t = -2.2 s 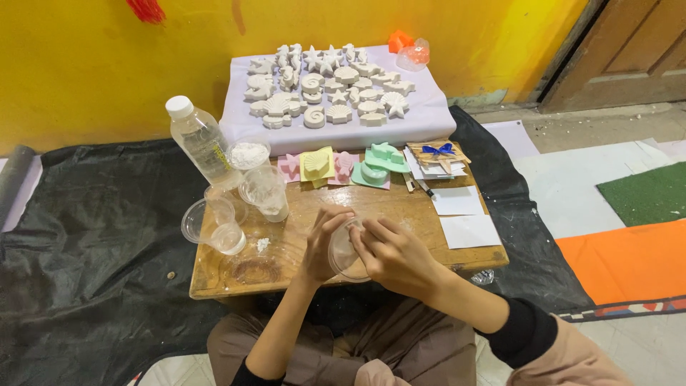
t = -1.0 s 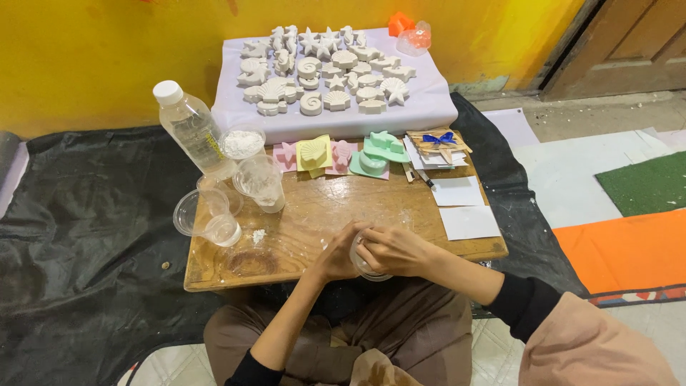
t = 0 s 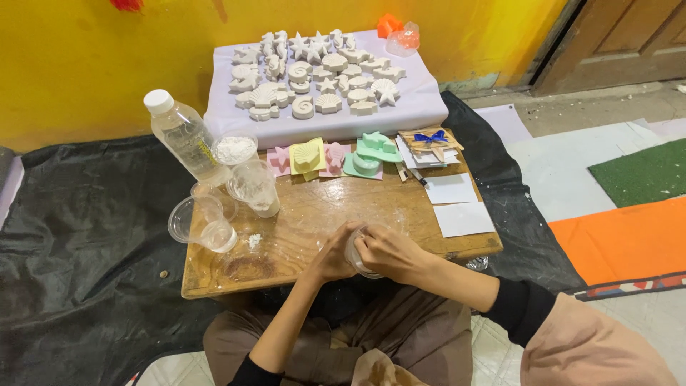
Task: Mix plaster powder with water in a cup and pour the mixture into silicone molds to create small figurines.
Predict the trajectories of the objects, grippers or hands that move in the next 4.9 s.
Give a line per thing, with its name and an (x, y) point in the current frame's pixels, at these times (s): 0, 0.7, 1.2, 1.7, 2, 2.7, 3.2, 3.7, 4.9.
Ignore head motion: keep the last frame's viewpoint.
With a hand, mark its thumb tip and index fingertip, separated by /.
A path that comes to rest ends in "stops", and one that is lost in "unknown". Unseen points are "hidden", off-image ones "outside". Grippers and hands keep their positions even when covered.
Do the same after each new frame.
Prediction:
clear plastic mixing cup: (362, 251) (336, 246) (269, 247) (264, 237) (267, 233) (277, 230) (280, 229) (331, 239) (288, 255)
wooden stirring stick: hidden (334, 252) (283, 254) (276, 233) (274, 231) (283, 230) (287, 230) (339, 234) (300, 250)
clear plastic spoon: hidden hidden (266, 188) (262, 188) (271, 178) (285, 169) (300, 167) (343, 223) (258, 177)
left hand: (373, 264)/(370, 230) (349, 261)/(338, 224) (298, 247)/(265, 229) (294, 237)/(251, 214) (296, 238)/(254, 216) (300, 244)/(265, 216) (305, 244)/(270, 213) (350, 252)/(323, 214) (317, 261)/(280, 223)
right hand: (367, 247)/(362, 244) (334, 255)/(341, 255) (271, 190)/(269, 183) (266, 179)/(267, 175) (284, 158)/(283, 158) (307, 146)/(307, 144) (326, 144)/(326, 145) (361, 204)/(363, 201) (269, 164)/(262, 159)

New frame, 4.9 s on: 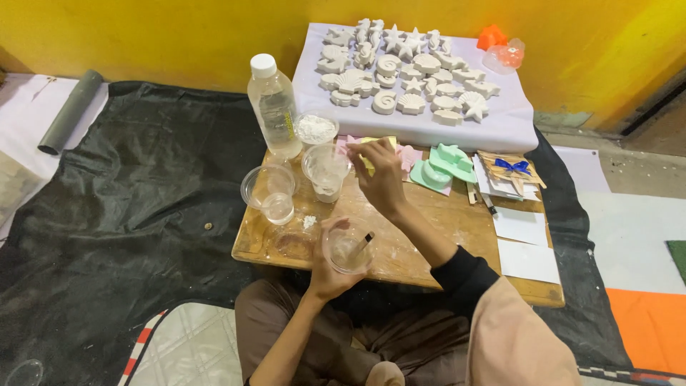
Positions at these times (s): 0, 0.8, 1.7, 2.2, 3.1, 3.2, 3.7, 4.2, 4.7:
clear plastic mixing cup: (347, 249) (405, 266) (411, 271) (414, 271) (418, 270) stops
wooden stirring stick: (360, 247) (409, 259) (413, 263) (418, 266) (422, 268) hidden hidden hidden hidden
left hand: (374, 263)/(347, 215) (430, 274)/(405, 237) (427, 272)/(418, 245) (428, 271)/(421, 246) (432, 270)/(423, 246) (430, 269)/(424, 244) (428, 269)/(430, 242) stops
right hand: (351, 154)/(347, 148) (434, 263)/(428, 266) (432, 273)/(422, 271) (431, 276)/(423, 274) (435, 266)/(427, 269) (430, 269)/(422, 273) (431, 267)/(427, 270) (420, 258)/(414, 264) (430, 252)/(415, 259)

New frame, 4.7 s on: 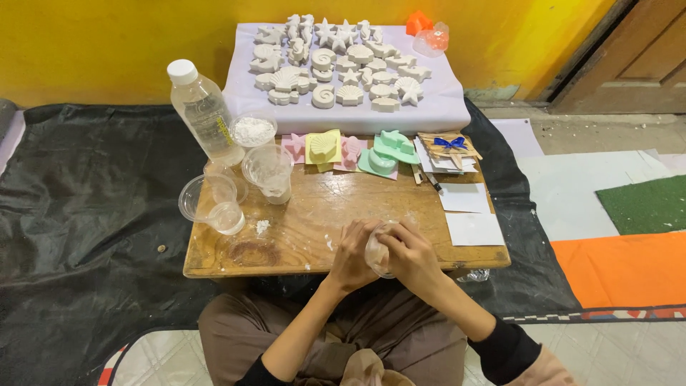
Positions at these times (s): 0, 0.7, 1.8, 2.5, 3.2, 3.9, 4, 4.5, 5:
right hand: (388, 235)/(375, 243) (381, 231)/(374, 244) (389, 238)/(385, 245) (381, 240)/(380, 251) (383, 254)/(377, 264) (405, 257)/(398, 258) (395, 248)/(398, 253) (404, 245)/(398, 249) (405, 238)/(401, 249)

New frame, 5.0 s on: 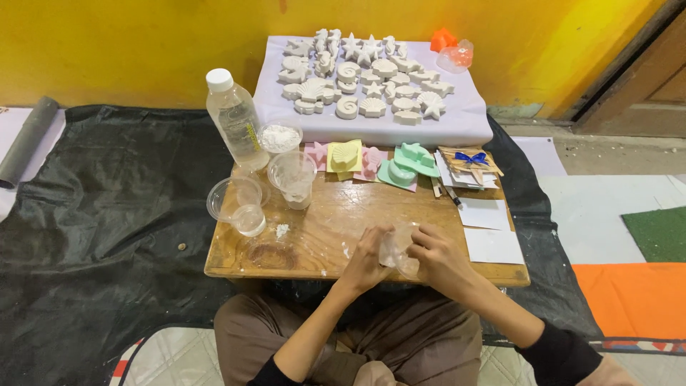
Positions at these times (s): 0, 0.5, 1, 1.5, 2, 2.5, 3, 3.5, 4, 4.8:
clear plastic mixing cup: (398, 249) (394, 244) (395, 246) (394, 249) (393, 259) (378, 249) (377, 226) (376, 211) (373, 212) (336, 223)
wooden stirring stick: hidden hidden hidden hidden (400, 259) (393, 234) (381, 222) (395, 205) (394, 204) (353, 210)
left hand: (401, 264)/(395, 233) (402, 265)/(391, 228) (401, 265)/(393, 232) (403, 265)/(394, 234) (396, 265)/(389, 238) (392, 239)/(376, 213) (388, 212)/(366, 184) (390, 188)/(364, 165) (388, 192)/(361, 168) (348, 211)/(321, 189)
right hand: (419, 247)/(414, 257) (410, 242)/(407, 254) (410, 243)/(406, 254) (407, 245)/(406, 255) (419, 249)/(409, 257) (407, 254)/(396, 251) (387, 249)/(386, 249) (405, 239)/(404, 242) (416, 241)/(399, 235) (374, 232)/(361, 232)

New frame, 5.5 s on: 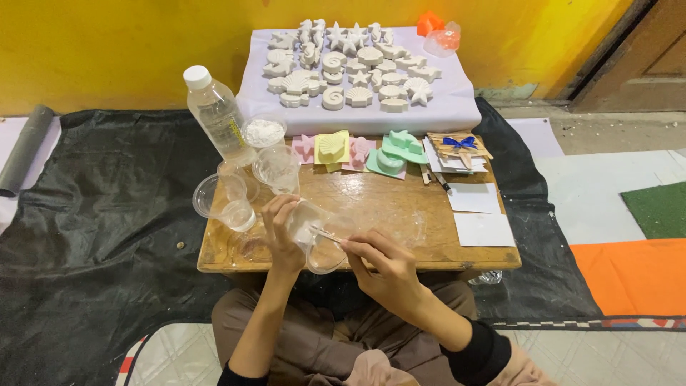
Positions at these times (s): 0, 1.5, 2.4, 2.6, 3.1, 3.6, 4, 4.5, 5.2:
clear plastic mixing cup: (317, 235) (307, 238) (366, 213) (368, 209) (362, 200) (363, 206) (365, 208) stops
wooden stirring stick: (327, 235) (322, 246) (368, 221) (371, 213) (373, 203) (372, 209) (370, 208) (375, 215) (381, 212)
yellow silicone shell mold: (331, 148) (365, 164) (354, 228) stops
left hand: (328, 224)/(296, 203) (314, 222)/(289, 207) (358, 194)/(352, 180) (354, 194)/(357, 180) (351, 185)/(360, 178) (351, 182)/(364, 178) (355, 184)/(365, 182) (366, 184)/(374, 185) (363, 185)/(376, 181)
right hand: (346, 242)/(341, 251) (387, 164)/(384, 164) (374, 240)/(375, 223) (381, 226)/(382, 223) (383, 210)/(379, 212) (381, 213)/(376, 215) (381, 214)/(371, 217) (380, 219)/(373, 219) (385, 223)/(382, 224)

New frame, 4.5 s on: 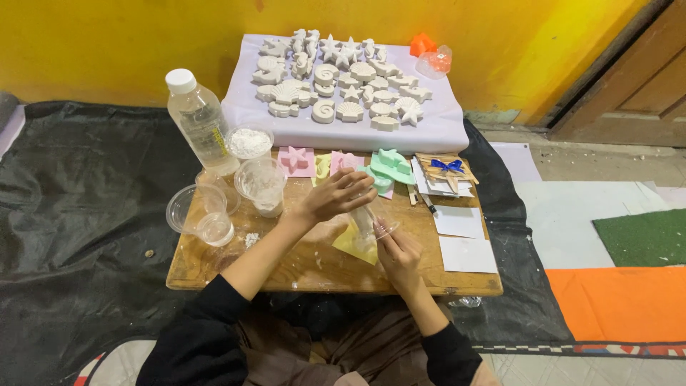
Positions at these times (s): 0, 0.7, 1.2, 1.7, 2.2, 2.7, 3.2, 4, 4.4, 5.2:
wooden stirring stick: (374, 222) (380, 220) (380, 223) (375, 235) (380, 233) (366, 230) (363, 229) (386, 229) (381, 233) (386, 229)
left hand: (365, 192)/(374, 193) (362, 192)/(376, 189) (368, 195)/(378, 194) (369, 193)/(376, 193) (371, 195)/(376, 195) (374, 194)/(377, 193) (377, 194)/(386, 195) stops
right hand: (379, 227)/(372, 226) (384, 230)/(381, 232) (388, 236)/(381, 233) (386, 244)/(381, 247) (400, 240)/(393, 244) (371, 245)/(370, 247) (360, 243)/(359, 243) (401, 243)/(392, 245) (408, 246)/(397, 247) (407, 241)/(401, 241)

